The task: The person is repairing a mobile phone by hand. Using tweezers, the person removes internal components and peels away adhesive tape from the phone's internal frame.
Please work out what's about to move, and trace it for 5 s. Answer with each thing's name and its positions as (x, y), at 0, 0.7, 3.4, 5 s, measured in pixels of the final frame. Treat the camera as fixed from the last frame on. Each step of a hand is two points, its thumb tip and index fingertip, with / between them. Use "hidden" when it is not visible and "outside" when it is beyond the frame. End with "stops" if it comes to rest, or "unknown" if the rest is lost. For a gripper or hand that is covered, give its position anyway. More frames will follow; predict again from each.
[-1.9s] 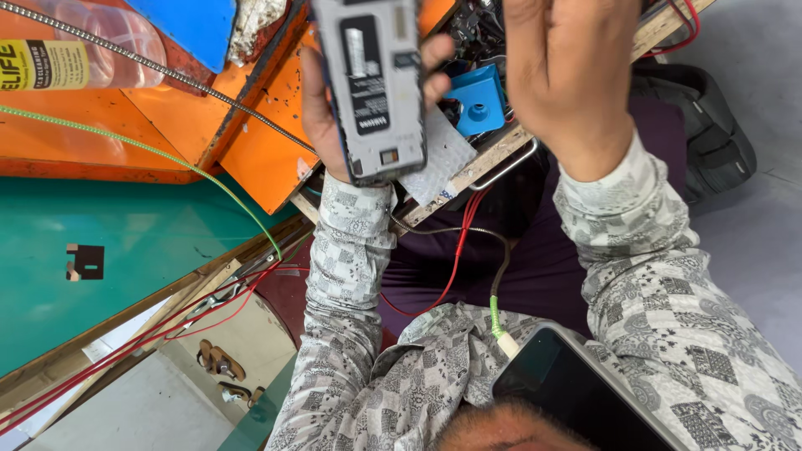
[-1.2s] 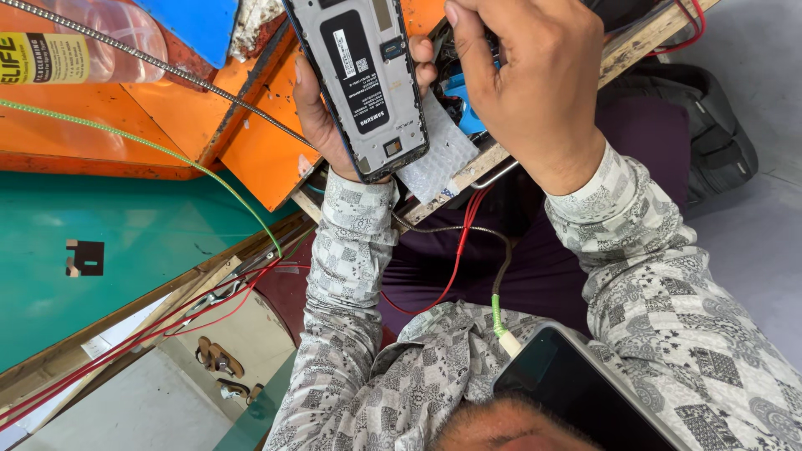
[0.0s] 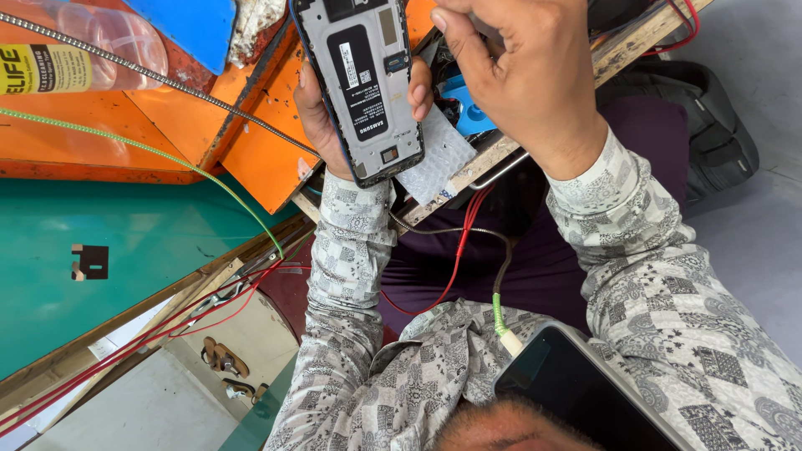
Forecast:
right hand: (447, 13)/(446, 15) (444, 18)/(481, 33) outside/(471, 16) (431, 25)/(426, 29)

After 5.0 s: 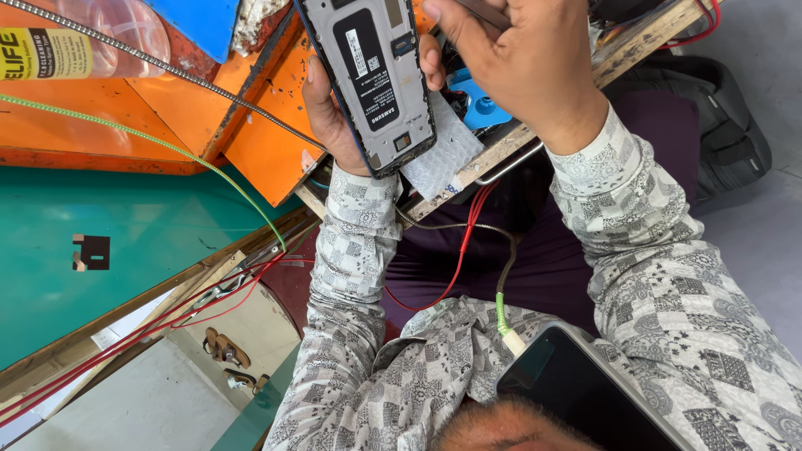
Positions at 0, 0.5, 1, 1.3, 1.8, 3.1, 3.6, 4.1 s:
metal tweezers: (484, 13) (472, 16) hidden hidden hidden hidden (500, 8) hidden
right hand: (443, 15)/(437, 19) (431, 13)/(427, 26) outside/(457, 22) outside/(476, 30) (461, 1)/(460, 9) outside/(455, 3) outside/(472, 18) outside/(458, 4)

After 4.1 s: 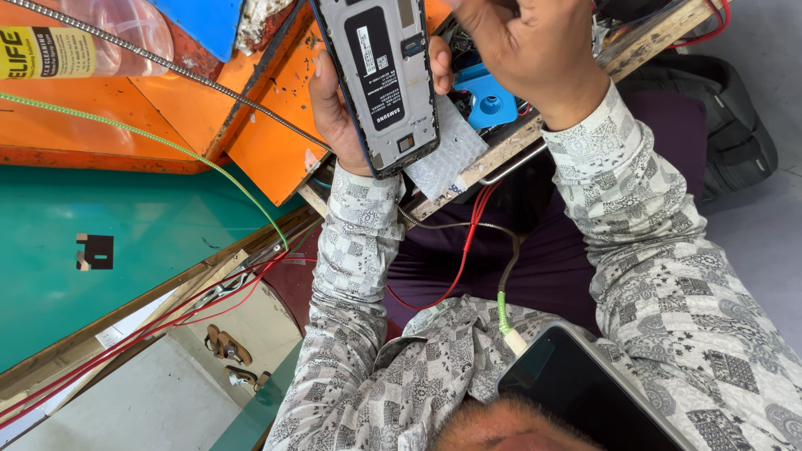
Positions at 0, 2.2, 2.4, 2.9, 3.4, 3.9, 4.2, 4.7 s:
metal tweezers: hidden hidden hidden (411, 6) (385, 11) (385, 14) (391, 23) (404, 31)
left hand: (310, 66)/(407, 31) (311, 65)/(412, 35) (317, 71)/(414, 34) (333, 97)/(375, 70) (313, 88)/(353, 49) (309, 89)/(348, 45) (313, 90)/(350, 46) (319, 91)/(354, 50)

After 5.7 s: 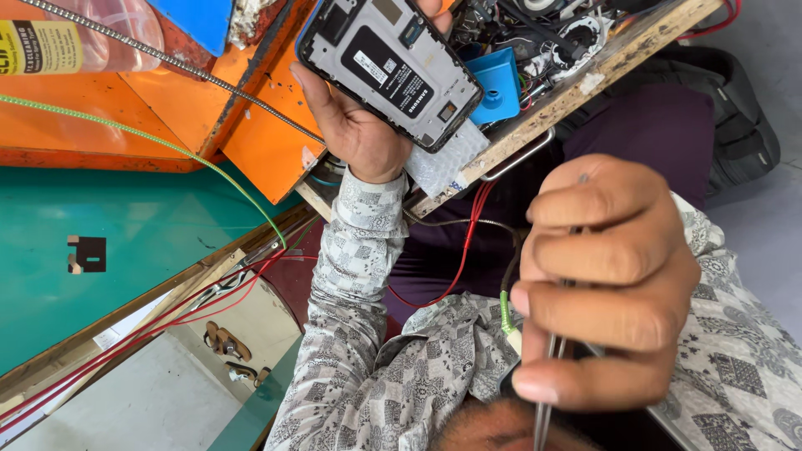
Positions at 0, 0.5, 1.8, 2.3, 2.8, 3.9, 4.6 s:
opened Samsung phone with exposed battery: (387, 70) (387, 65) hidden hidden (359, 64) (452, 31) (458, 27)
metal tweezers: (556, 345) (526, 244) hidden hidden hidden (398, 91) (398, 89)
black smartphone in grey case: (601, 421) (601, 421) (543, 36) (528, 32) (540, 71) stops
left hand: (295, 78)/(380, 7) (316, 70)/(329, 23) unknown
right hand: (514, 337)/(533, 358) (583, 382)/(524, 376) (521, 40)/outside outside/(603, 6) (462, 93)/(457, 66) (421, 91)/(403, 86) (425, 92)/(406, 88)

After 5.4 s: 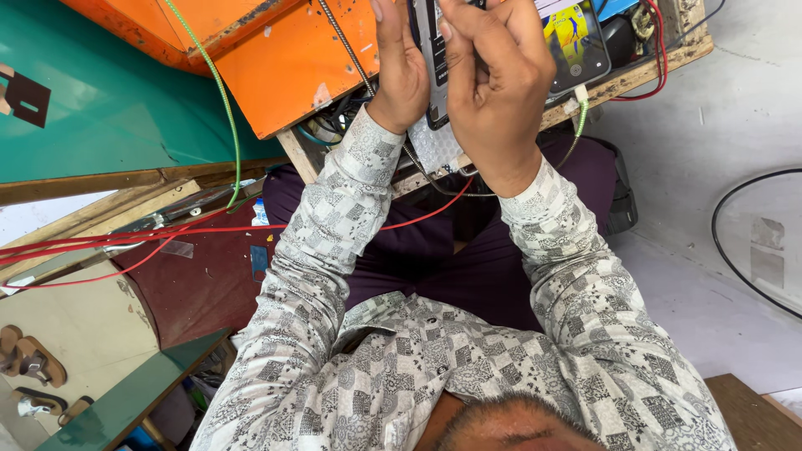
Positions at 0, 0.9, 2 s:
left hand: (431, 38)/(383, 2) (405, 37)/outside (406, 16)/outside
right hand: (448, 22)/(446, 6) (458, 4)/outside (452, 24)/outside

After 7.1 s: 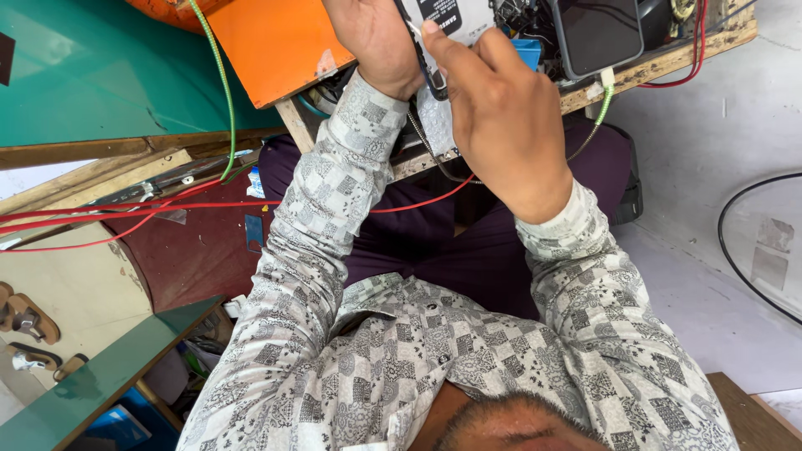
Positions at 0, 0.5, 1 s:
right hand: (449, 65)/(430, 26) (449, 37)/(429, 3) (460, 24)/outside

